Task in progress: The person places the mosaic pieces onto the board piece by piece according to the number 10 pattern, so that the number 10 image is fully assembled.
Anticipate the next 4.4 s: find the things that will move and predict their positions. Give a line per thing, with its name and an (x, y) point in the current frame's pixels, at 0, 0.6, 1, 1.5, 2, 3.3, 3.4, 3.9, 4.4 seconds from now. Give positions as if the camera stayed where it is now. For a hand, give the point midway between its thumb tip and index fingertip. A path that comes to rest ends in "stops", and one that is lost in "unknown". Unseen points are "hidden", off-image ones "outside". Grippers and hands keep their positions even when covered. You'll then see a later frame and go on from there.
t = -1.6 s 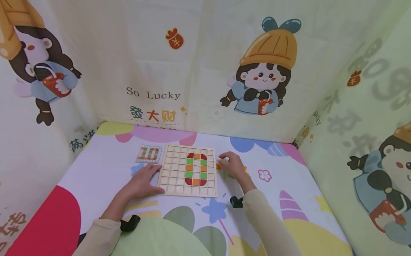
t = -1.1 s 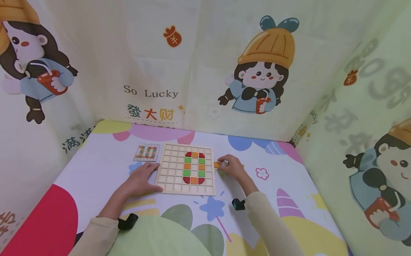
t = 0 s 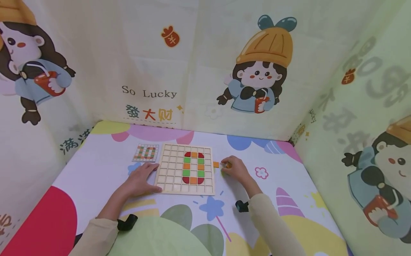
orange square tile: hidden hidden (244, 173) (244, 173) (243, 173) (218, 174) (214, 175) (202, 177) (193, 179)
right hand: (222, 167) (236, 172) (242, 175) (244, 175) (244, 175) (217, 176) (213, 176) (201, 180) (190, 182)

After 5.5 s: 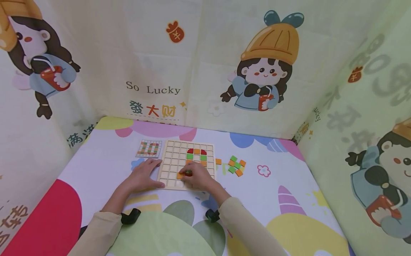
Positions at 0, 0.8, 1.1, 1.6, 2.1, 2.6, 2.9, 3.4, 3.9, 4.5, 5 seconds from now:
green square tile: (232, 170) (232, 170) (232, 170) (232, 170) (232, 170) (232, 170) (232, 170) (230, 169) (221, 171) (208, 173) (199, 176)
right hand: (178, 178) (184, 174) (190, 173) (203, 171) (221, 169) (231, 170) (232, 171) (231, 172) (222, 173) (207, 175) (197, 178)

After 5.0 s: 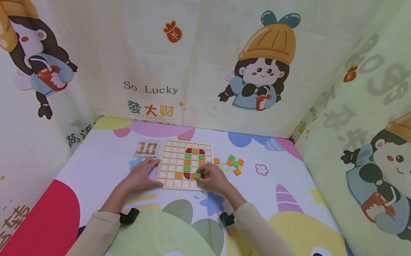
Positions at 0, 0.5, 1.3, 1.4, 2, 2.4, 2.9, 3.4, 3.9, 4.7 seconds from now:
green square tile: (197, 176) (189, 174) (177, 174) (176, 174) (171, 175) stops
right hand: (196, 178) (188, 177) (175, 176) (174, 176) (168, 176) (173, 174) (185, 172) (202, 172) (219, 172) (236, 172)

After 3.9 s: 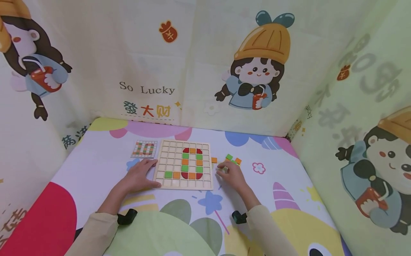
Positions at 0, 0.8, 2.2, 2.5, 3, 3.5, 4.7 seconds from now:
orange square tile: (234, 171) (234, 170) (224, 170) (216, 171) (203, 173) (194, 174) (168, 174)
right hand: (216, 172) (233, 171) (223, 173) (215, 173) (202, 176) (193, 177) (166, 175)

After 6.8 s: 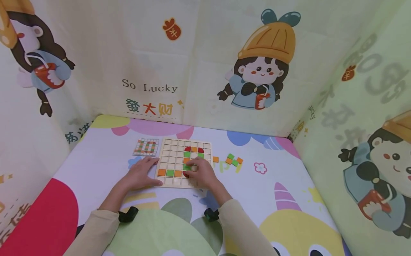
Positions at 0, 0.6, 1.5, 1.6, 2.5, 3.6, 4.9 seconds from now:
orange square tile: (216, 159) (216, 159) (216, 159) (216, 159) (217, 161) (197, 171) (173, 168)
right hand: (184, 170) (204, 164) (214, 160) (215, 160) (218, 163) (196, 173) (171, 169)

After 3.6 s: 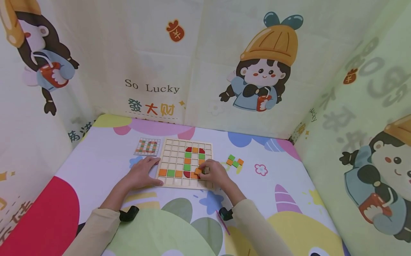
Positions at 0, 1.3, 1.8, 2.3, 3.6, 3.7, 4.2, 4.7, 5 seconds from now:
orange square tile: (198, 171) (175, 168) stops
right hand: (197, 174) (172, 169) (169, 167) (172, 164) (213, 159) (217, 159) (228, 161) (236, 163) (235, 165)

